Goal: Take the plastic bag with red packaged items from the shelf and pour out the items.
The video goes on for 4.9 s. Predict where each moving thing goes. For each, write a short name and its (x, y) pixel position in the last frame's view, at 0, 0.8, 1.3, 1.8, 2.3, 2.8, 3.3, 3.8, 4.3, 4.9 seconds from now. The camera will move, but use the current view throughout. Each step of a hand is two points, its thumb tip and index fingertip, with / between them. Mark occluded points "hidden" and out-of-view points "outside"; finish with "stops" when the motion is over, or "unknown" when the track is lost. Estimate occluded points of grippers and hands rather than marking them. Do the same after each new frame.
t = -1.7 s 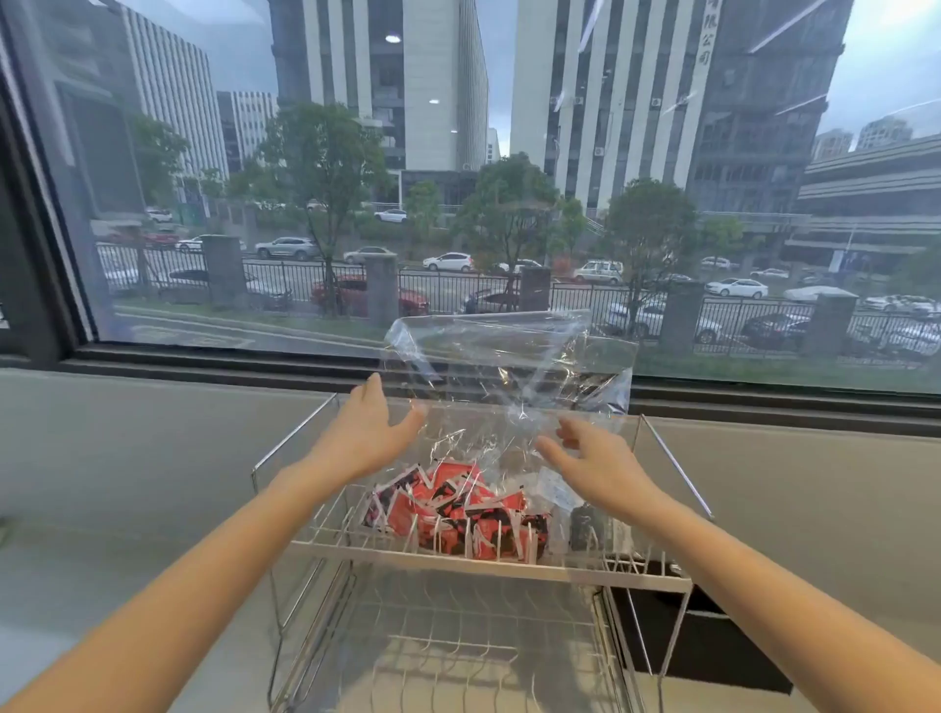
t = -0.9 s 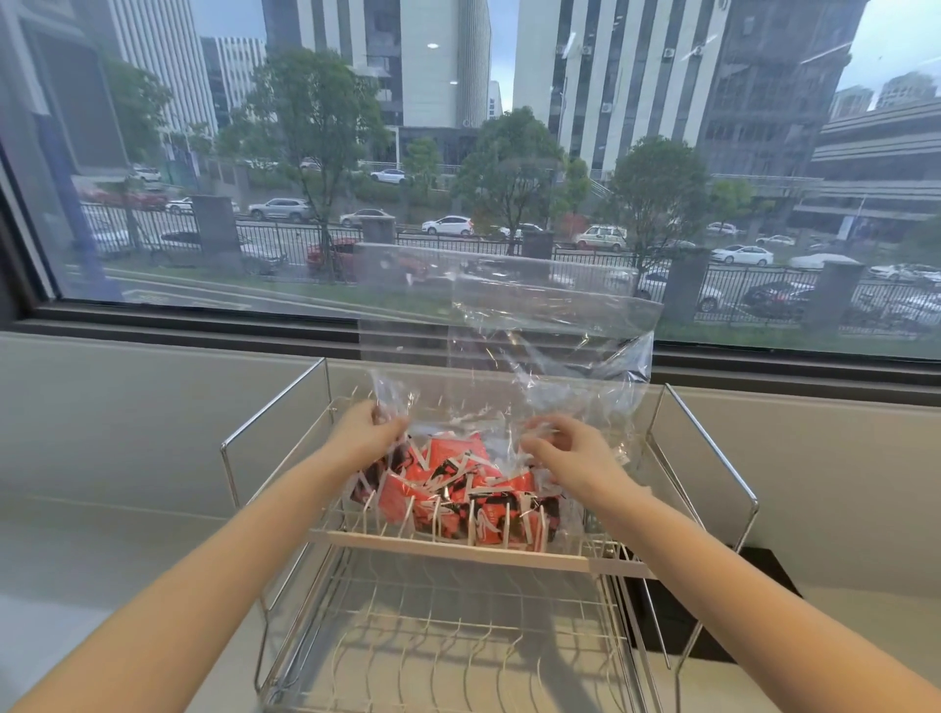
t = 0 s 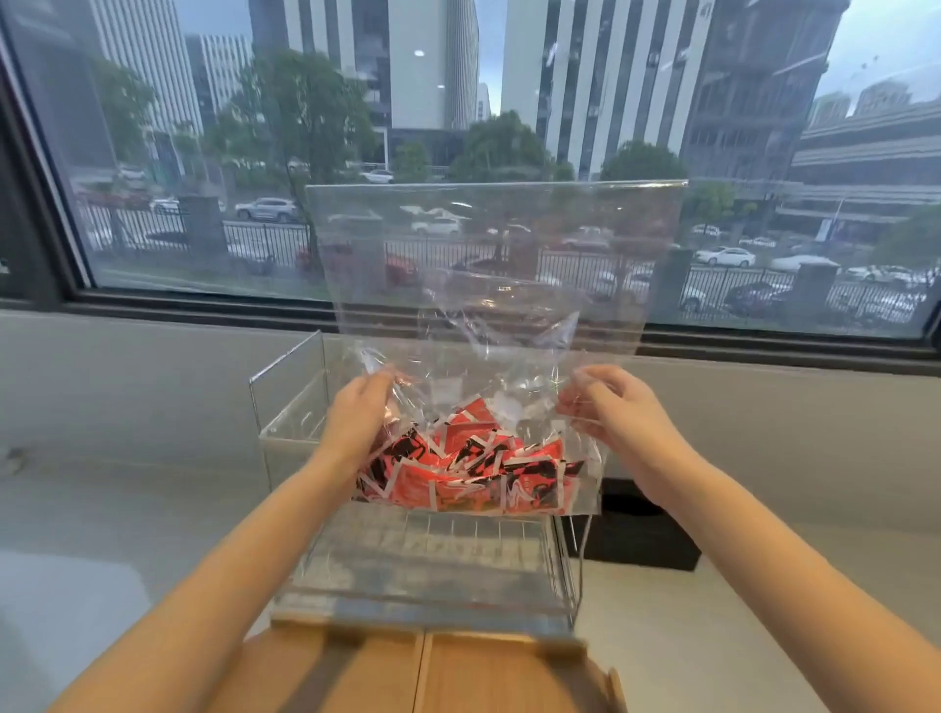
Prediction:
clear plastic bag for red packets: (482, 353) (514, 653) (510, 664) (518, 671) (523, 708) outside outside (529, 690) (531, 667) (526, 655)
bunch of red packets: (470, 465) outside outside outside outside outside outside outside outside outside
left hand: (390, 376)/(415, 389) (419, 644)/(433, 642) (409, 549)/(416, 546) (408, 557)/(427, 560) (434, 574)/(450, 582) (431, 581)/(449, 582) (422, 579)/(441, 580) (415, 577)/(434, 581) (416, 575)/(431, 579) (406, 548)/(423, 553)
right hand: (576, 383)/(565, 383) (608, 669)/(589, 647) (638, 556)/(629, 558) (633, 468)/(614, 471) (508, 594)/(498, 648) (524, 562)/(523, 583) (590, 602)/(590, 649) (607, 567)/(601, 626) (652, 533)/(627, 566) (641, 690)/(617, 619)

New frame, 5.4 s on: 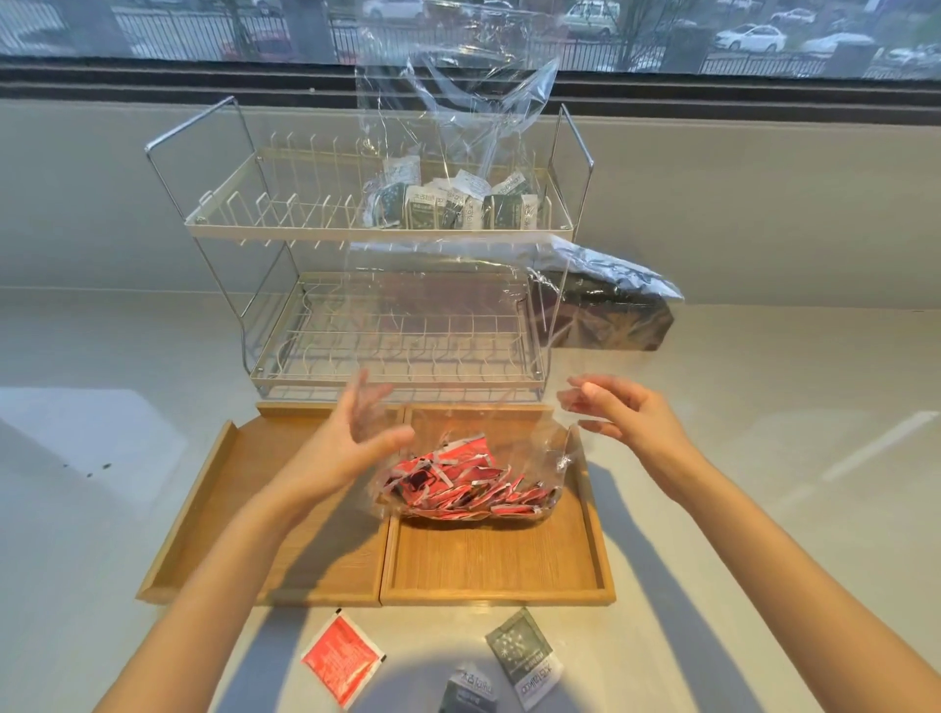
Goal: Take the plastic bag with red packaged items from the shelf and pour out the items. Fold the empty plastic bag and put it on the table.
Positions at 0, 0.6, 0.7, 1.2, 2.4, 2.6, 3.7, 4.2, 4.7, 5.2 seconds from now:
clear plastic bag for red packets: (478, 382) (467, 381) (456, 388) (475, 467) (495, 514) (491, 497) (496, 316) (477, 400) (469, 476) (465, 476)
bunch of red packets: (465, 485) (465, 480) (466, 494) (491, 553) (488, 494) (486, 485) (488, 505) stops
left hand: (423, 444)/(376, 366) (423, 485)/(406, 470) (415, 480)/(402, 484) (421, 550)/(416, 536) (383, 525)/(392, 495) (382, 498)/(387, 463) (274, 260)/(285, 229) (366, 495)/(368, 468) (375, 544)/(359, 519) (372, 436)/(361, 429)
right hand: (578, 388)/(563, 379) (513, 500)/(517, 476) (517, 486)/(521, 484) (560, 516)/(554, 539) (630, 488)/(613, 468) (638, 466)/(619, 453) (759, 189)/(755, 166) (593, 479)/(591, 450) (572, 518)/(578, 494) (552, 415)/(567, 396)

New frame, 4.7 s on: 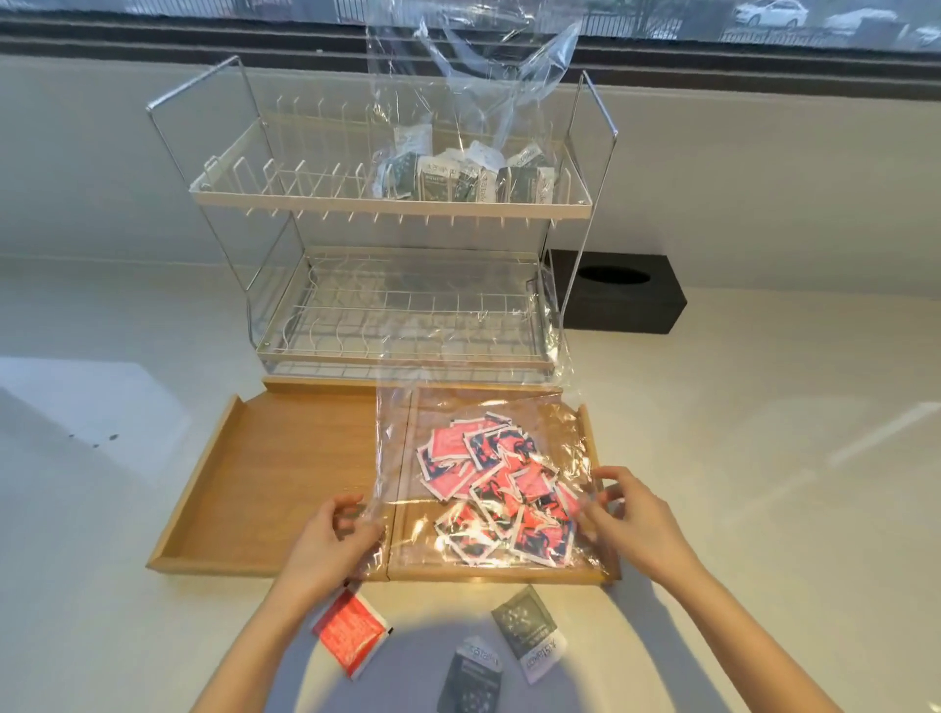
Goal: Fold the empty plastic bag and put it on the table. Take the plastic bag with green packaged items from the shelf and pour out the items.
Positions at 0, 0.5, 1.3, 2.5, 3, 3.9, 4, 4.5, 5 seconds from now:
clear plastic bag for red packets: (478, 456) (473, 456) (527, 392) (649, 374) (648, 374) (638, 372) stops
left hand: (383, 520)/(367, 496) (380, 414)/(368, 406) (396, 384)/(407, 375) (606, 344)/(578, 319) (633, 371)/(607, 332) (614, 270)/(593, 195) (587, 247)/(565, 169) (454, 145)/(437, 67) (402, 117)/(360, 97)
right hand: (581, 499)/(587, 475) (562, 396)/(577, 377) (655, 366)/(647, 363) (706, 347)/(716, 330) (672, 369)/(694, 327) (642, 289)/(647, 215) (621, 273)/(627, 195) (521, 178)/(525, 99) (513, 115)/(538, 99)

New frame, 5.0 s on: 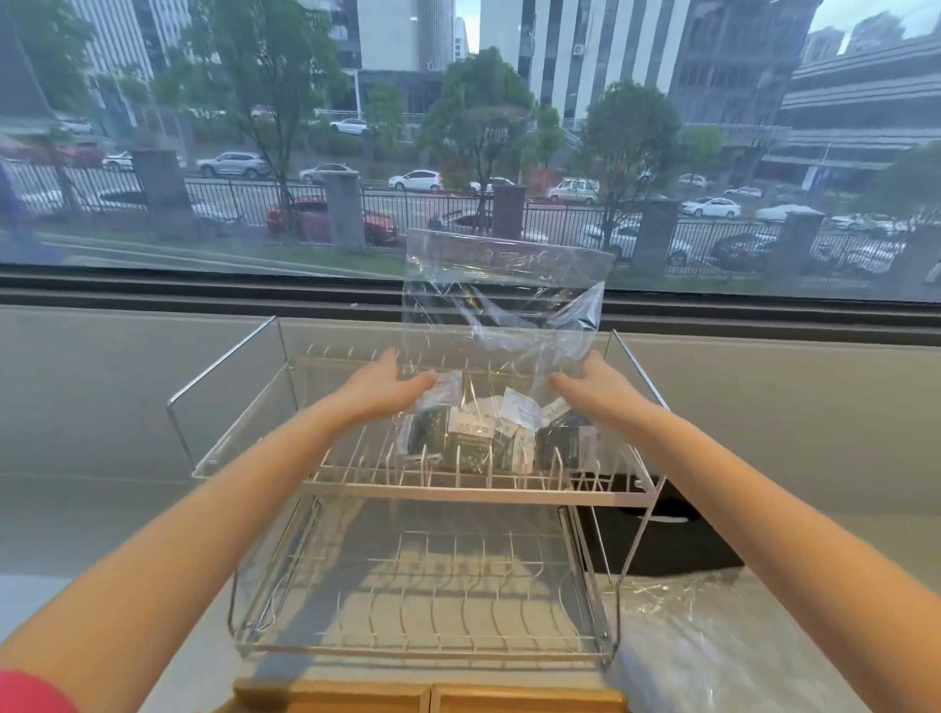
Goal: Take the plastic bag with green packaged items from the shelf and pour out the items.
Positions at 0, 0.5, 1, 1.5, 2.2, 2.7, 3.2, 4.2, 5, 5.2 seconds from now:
clear plastic bag for green packets: (500, 353) (483, 326) (554, 271) (544, 696) outside outside outside outside outside outside
bunch of green and white packets: (493, 431) (489, 416) (548, 473) outside outside outside outside outside outside outside
left hand: (436, 377)/(392, 349) (414, 348)/(418, 350) (356, 305)/(379, 321) outside outside outside outside outside outside outside
right hand: (551, 376)/(572, 352) (561, 350)/(556, 334) (693, 342)/(701, 331) outside outside (517, 687)/(494, 596) outside outside outside outside

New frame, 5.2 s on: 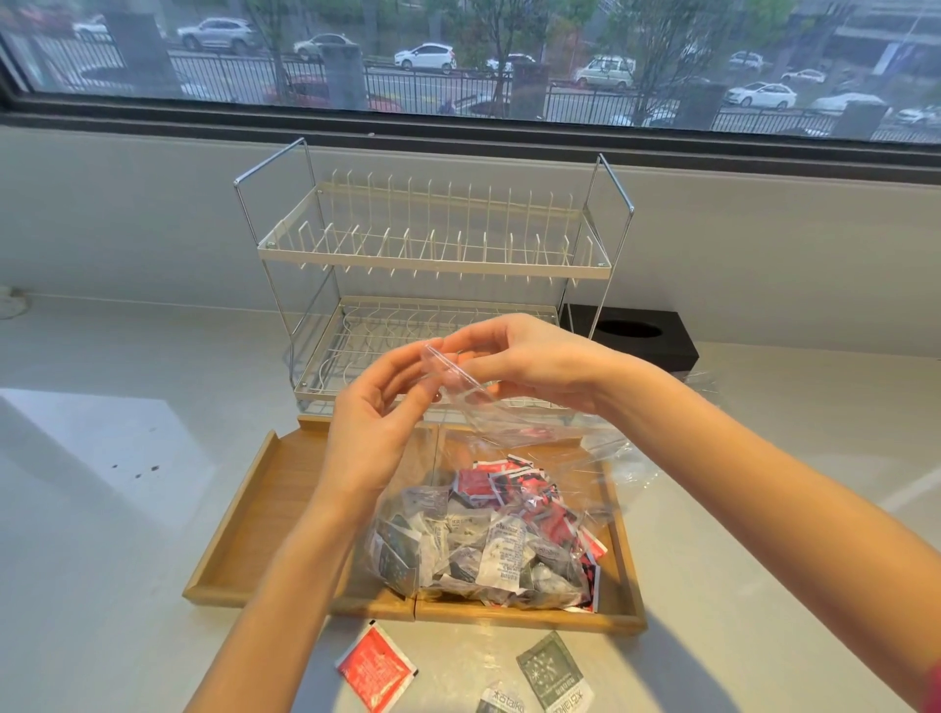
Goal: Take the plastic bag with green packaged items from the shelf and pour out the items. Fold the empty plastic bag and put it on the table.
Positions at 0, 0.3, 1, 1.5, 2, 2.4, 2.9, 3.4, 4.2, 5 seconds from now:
clear plastic bag for green packets: (485, 485) (483, 484) (490, 468) (494, 459) (498, 456) (493, 438) (498, 434) (469, 432) (354, 521) (326, 515)
bunch of green and white packets: (470, 550) (469, 553) (474, 554) (473, 554) (471, 556) (470, 553) (475, 552) (464, 547) (383, 559) (371, 519)
left hand: (441, 376)/(444, 335) (427, 382)/(427, 339) (395, 367)/(410, 372) (379, 363)/(396, 369) (371, 361)/(392, 369) (352, 356)/(373, 356) (416, 499)/(406, 470) (415, 531)/(402, 502) (260, 578)/(281, 543) (220, 540)/(226, 532)
right hand: (443, 380)/(424, 361) (460, 346)/(443, 334) (521, 302)/(519, 328) (594, 311)/(584, 337) (636, 298)/(643, 329) (729, 341)/(649, 349) (565, 522)/(539, 504) (536, 550)/(533, 522) (440, 543)/(443, 573) (426, 512)/(430, 491)

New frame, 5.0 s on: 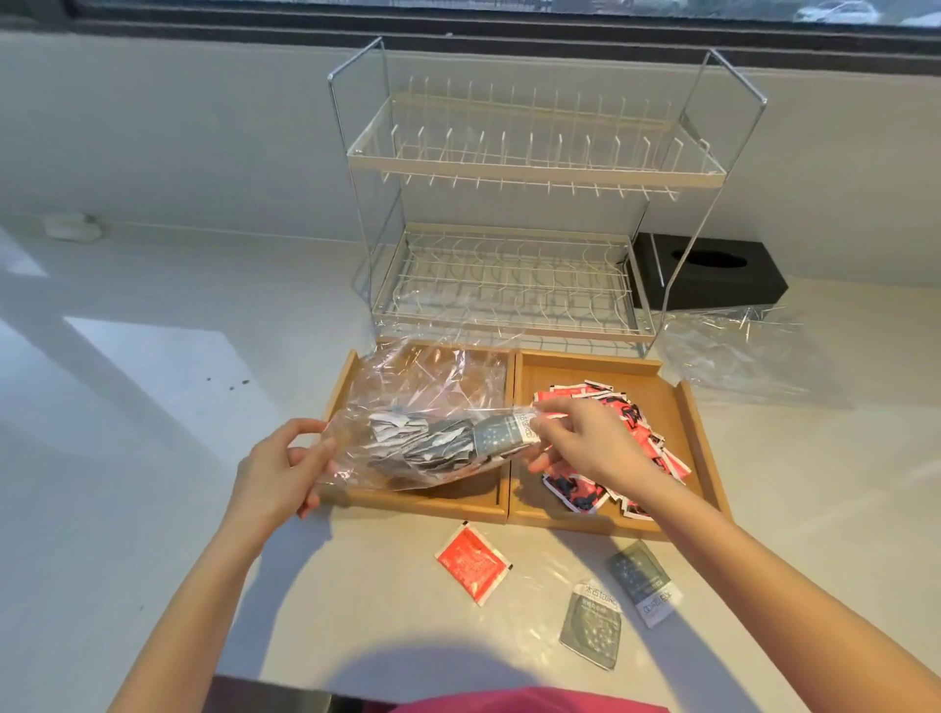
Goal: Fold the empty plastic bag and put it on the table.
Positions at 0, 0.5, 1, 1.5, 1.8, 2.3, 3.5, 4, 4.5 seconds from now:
clear plastic bag for green packets: (429, 419) (416, 387) (405, 315) (400, 286) (418, 246) (519, 186) (584, 438) (579, 439) (602, 403)
bunch of green and white packets: (441, 441) (418, 410) (415, 383) (409, 393) (417, 405) stops
left hand: (333, 436)/(337, 430) (285, 351)/(294, 357) (248, 233)/(267, 233) (230, 165)/(258, 165) (216, 92)/(256, 98) (328, 79)/(363, 62) (484, 432)/(454, 406) (477, 375)/(468, 381) (492, 350)/(502, 338)
right hand: (529, 419)/(525, 403) (527, 322)/(506, 319) (539, 209)/(506, 214) (569, 133)/(532, 139) (625, 45)/(579, 53) (779, 28)/(728, 26) (703, 457)/(697, 461) (672, 370)/(669, 365) (733, 357)/(729, 347)

